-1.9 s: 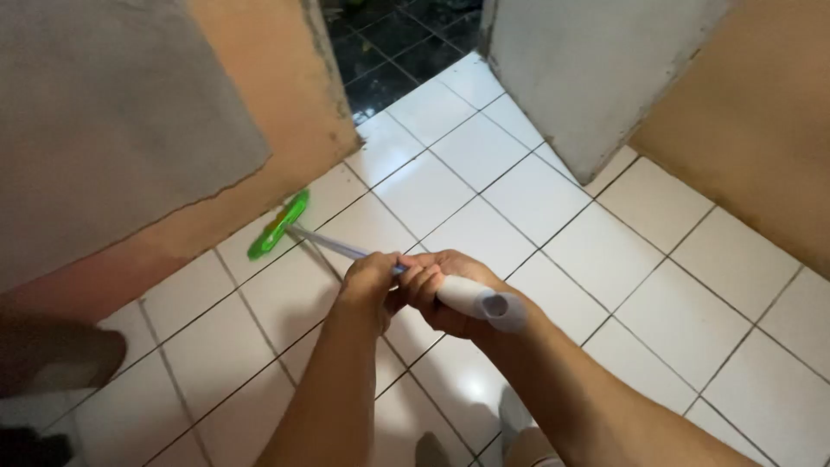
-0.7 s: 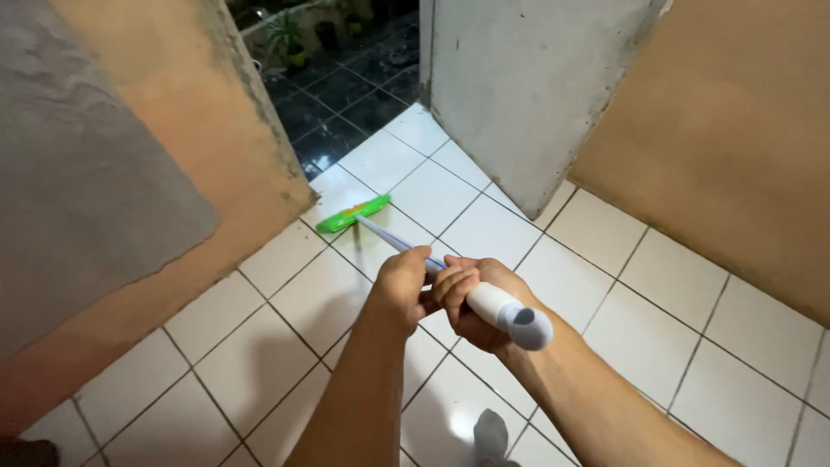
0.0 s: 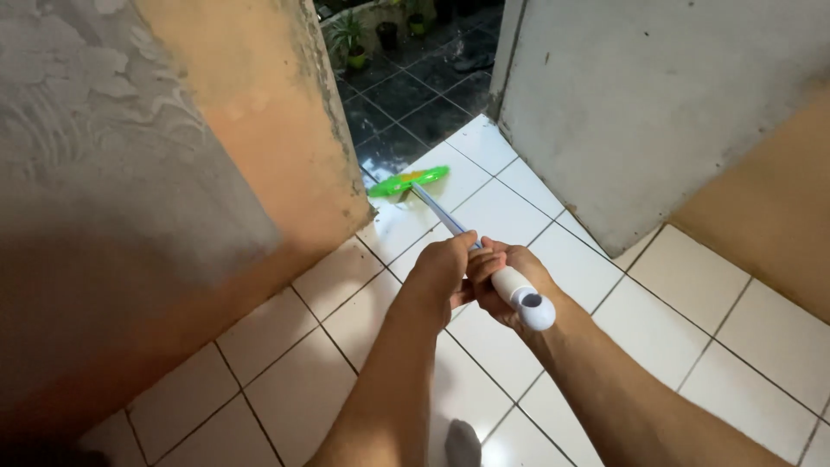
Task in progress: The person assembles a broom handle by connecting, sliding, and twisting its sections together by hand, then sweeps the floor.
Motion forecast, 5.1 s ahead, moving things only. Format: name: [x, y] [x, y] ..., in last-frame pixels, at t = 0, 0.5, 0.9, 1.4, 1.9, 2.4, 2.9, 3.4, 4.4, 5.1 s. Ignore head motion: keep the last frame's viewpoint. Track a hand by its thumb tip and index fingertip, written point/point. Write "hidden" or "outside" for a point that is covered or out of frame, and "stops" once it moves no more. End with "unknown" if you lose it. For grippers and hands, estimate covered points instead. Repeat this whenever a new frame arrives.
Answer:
broom with green head and pale blue handle: [450, 223] [433, 212] [451, 203] [675, 58] [716, 131] [586, 192] [563, 32] outside [385, 91] [351, 104]
left hand: [468, 234]/[487, 249] [478, 227]/[479, 255] [478, 276]/[477, 300] [615, 211]/[629, 178] [667, 263]/[693, 246] [579, 292]/[584, 273] [545, 114]/[565, 118] [438, 68]/[469, 86] [359, 147]/[384, 163] [358, 167]/[380, 182]
right hand: [487, 240]/[481, 247] [462, 263]/[458, 269] [436, 316]/[417, 330] [601, 299]/[616, 243] [692, 356]/[670, 285] [581, 363]/[582, 309] [547, 202]/[575, 146] [424, 139]/[459, 92] [332, 197]/[373, 167] [284, 177]/[318, 168]

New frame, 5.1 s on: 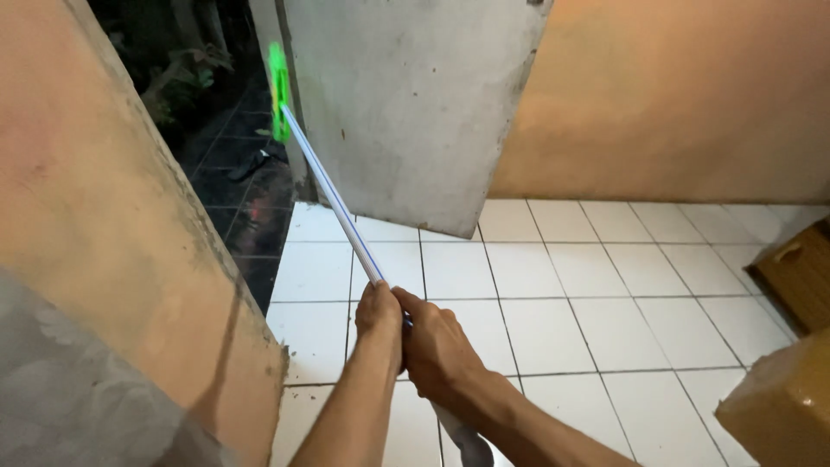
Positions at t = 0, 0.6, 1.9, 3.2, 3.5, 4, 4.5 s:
broom with green head and pale blue handle: [353, 236] [359, 112] [345, 244] outside outside [362, 20] outside
left hand: [377, 282]/[388, 283] [382, 161]/[379, 149] [366, 281]/[375, 291] [402, 14]/[411, 35] outside/[403, 16] [380, 100]/[378, 126] outside/[385, 2]
right hand: [403, 319]/[391, 298] [398, 198]/[398, 174] [375, 290]/[361, 299] [459, 79]/[439, 14] [447, 7]/[420, 3] [418, 124]/[388, 122] [434, 23]/outside

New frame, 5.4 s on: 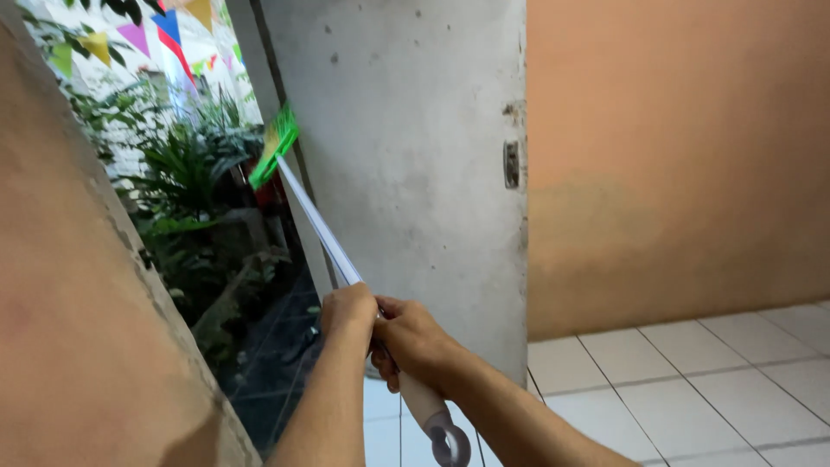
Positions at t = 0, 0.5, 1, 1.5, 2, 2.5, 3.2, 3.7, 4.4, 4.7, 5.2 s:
broom with green head and pale blue handle: [335, 250] [338, 348] [327, 216] [311, 155] [322, 242] [340, 349] [338, 405] [330, 419] [417, 466] outside [391, 454]
left hand: [355, 291]/[355, 303] [369, 391]/[378, 400] [350, 252]/[363, 258] [332, 187]/[342, 199] [341, 276]/[350, 283] [360, 382]/[366, 395] [353, 440]/[359, 454] [349, 447]/[356, 461] outside outside outside
right hand: [369, 325]/[352, 321] [386, 435]/[369, 434] [369, 299]/[355, 273] [346, 222]/[334, 205] [350, 306]/[343, 294] [362, 412]/[349, 418] [349, 449]/[338, 452] [348, 450]/[338, 461] outside outside outside

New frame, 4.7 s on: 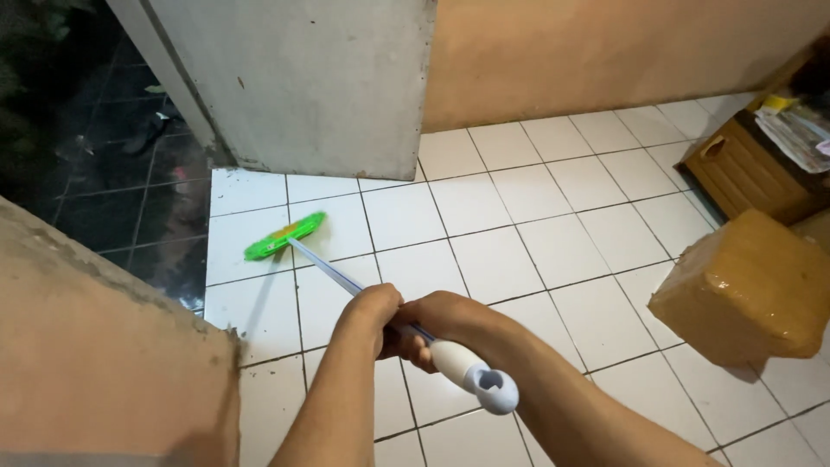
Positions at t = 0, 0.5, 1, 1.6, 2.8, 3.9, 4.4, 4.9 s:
broom with green head and pale blue handle: [342, 279] [282, 246] [325, 216] [403, 239] [214, 224] [155, 225] [195, 202] [147, 174]
left hand: [393, 304]/[407, 317] [319, 275]/[335, 290] [347, 235]/[351, 261] [401, 273]/[409, 292] [249, 248]/[258, 264] [210, 242]/[225, 267] [233, 206]/[243, 234] [208, 165]/[205, 177]
right hand: [394, 312]/[398, 334] [322, 272]/[320, 292] [344, 264]/[334, 277] [405, 284]/[391, 296] [245, 260]/[235, 276] [191, 269]/[184, 279] [232, 225]/[226, 237] [220, 196]/[216, 214]

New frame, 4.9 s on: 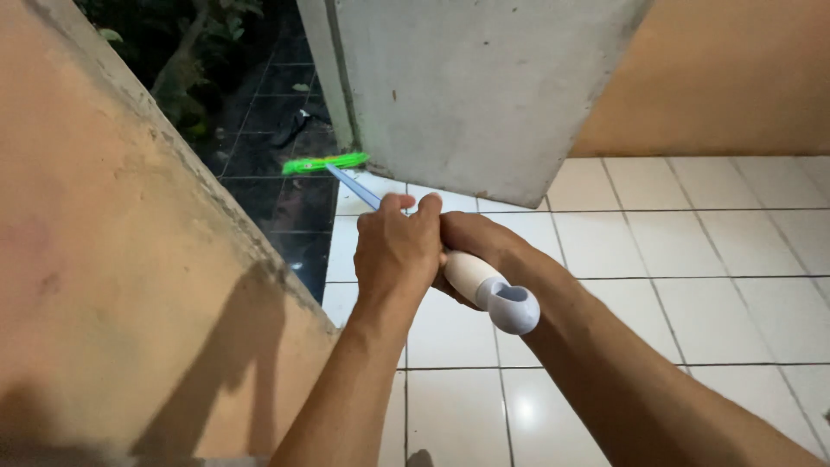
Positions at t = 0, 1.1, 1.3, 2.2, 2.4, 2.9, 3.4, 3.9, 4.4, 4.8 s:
broom with green head and pale blue handle: [368, 196] [397, 347] [352, 277] [313, 172] [309, 142] [292, 210] [281, 188] [273, 211] [316, 215] [325, 184]
left hand: [432, 197]/[409, 202] [579, 408]/[551, 399] [494, 335]/[470, 331] [316, 190]/[316, 195] [314, 167]/[323, 180] [313, 181]/[346, 183] [273, 198]/[312, 197] [306, 219]/[332, 224] [324, 227]/[338, 251] [338, 208]/[345, 225]
right hand: [427, 227]/[421, 244] [436, 323]/[430, 337] [395, 296]/[384, 303] [351, 166]/[344, 181] [361, 119]/[340, 143] [356, 146]/[355, 154] [328, 179]/[323, 188] [288, 207]/[281, 226] [303, 252]/[301, 262] [313, 225]/[314, 233]

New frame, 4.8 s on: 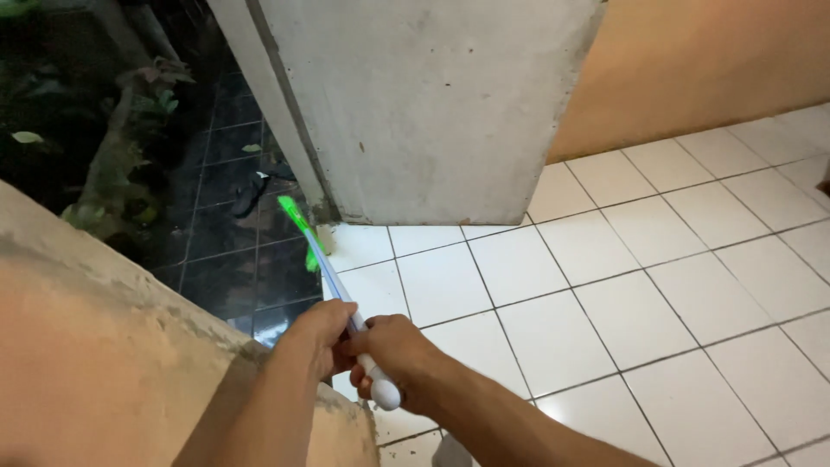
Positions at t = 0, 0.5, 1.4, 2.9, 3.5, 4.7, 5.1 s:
broom with green head and pale blue handle: [337, 287] [310, 247] [312, 252] [289, 177] [300, 179] [411, 300] [476, 341]
left hand: [351, 302]/[362, 317] [343, 276]/[347, 291] [344, 271]/[355, 287] [308, 187]/[317, 203] [319, 192]/[330, 208] [463, 300]/[465, 319] [517, 344]/[531, 358]
right hand: [346, 347]/[346, 352] [331, 317]/[330, 307] [351, 306]/[341, 303] [340, 225]/[332, 212] [331, 211]/[320, 212] [525, 406]/[493, 376] [597, 412]/[556, 381]

